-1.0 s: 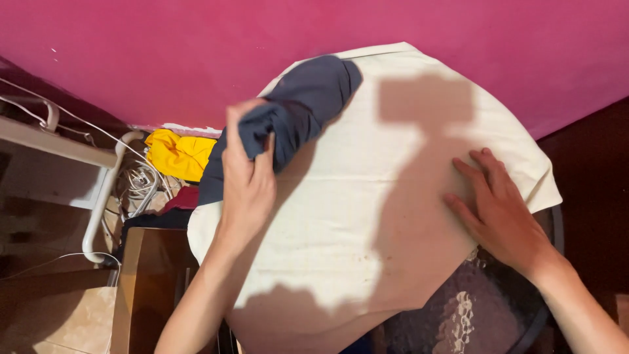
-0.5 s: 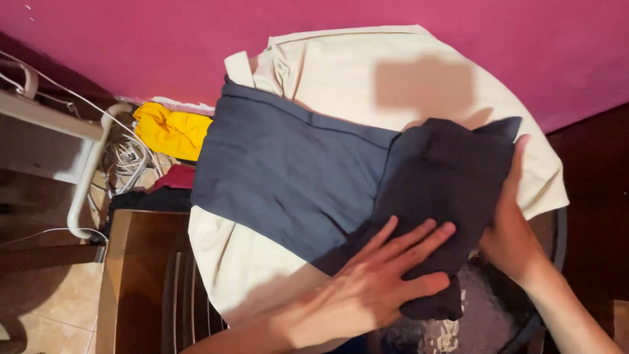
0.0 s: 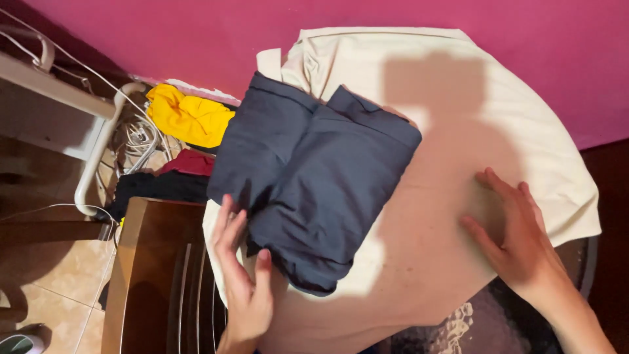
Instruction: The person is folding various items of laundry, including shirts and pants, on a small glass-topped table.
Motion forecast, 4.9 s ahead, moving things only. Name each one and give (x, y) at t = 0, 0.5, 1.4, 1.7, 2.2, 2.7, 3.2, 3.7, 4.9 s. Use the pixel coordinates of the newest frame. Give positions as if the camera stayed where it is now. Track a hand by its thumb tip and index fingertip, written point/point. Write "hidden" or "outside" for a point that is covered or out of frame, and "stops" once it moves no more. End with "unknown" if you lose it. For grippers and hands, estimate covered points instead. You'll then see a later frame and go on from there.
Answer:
dark navy garment: (310, 177) (306, 160) (280, 169) (278, 164) (181, 146) (110, 159) (141, 183) stops
cream cloth: (413, 187) (413, 187) (413, 187) (413, 187) (413, 187) (413, 187) (379, 186) (381, 181) outside
left hand: (267, 252)/(252, 215) (328, 234)/(320, 192) (232, 194)/(193, 159) (224, 170)/(210, 172) (49, 143)/(78, 111) (81, 185)/(69, 176) (194, 227)/(204, 216) (166, 194)/(150, 178) outside
right hand: (470, 223)/(486, 175) (465, 225)/(477, 176) (465, 225)/(470, 182) (465, 228)/(468, 184) (467, 229)/(466, 189) (468, 231)/(465, 189) (584, 195)/(597, 193) outside outside

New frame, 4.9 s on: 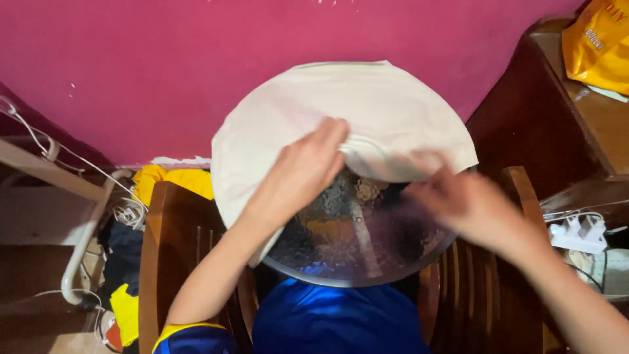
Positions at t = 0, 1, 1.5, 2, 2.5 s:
cream cloth: (339, 128) (309, 128) (310, 136) (317, 148) (335, 170)
left hand: (340, 158)/(338, 145) (183, 178)/(195, 167) (170, 178)/(178, 162) (116, 196)/(123, 168) (126, 140)/(126, 144)
right hand: (412, 192)/(415, 161) (404, 160)/(400, 147) (515, 161)/(484, 142) unknown

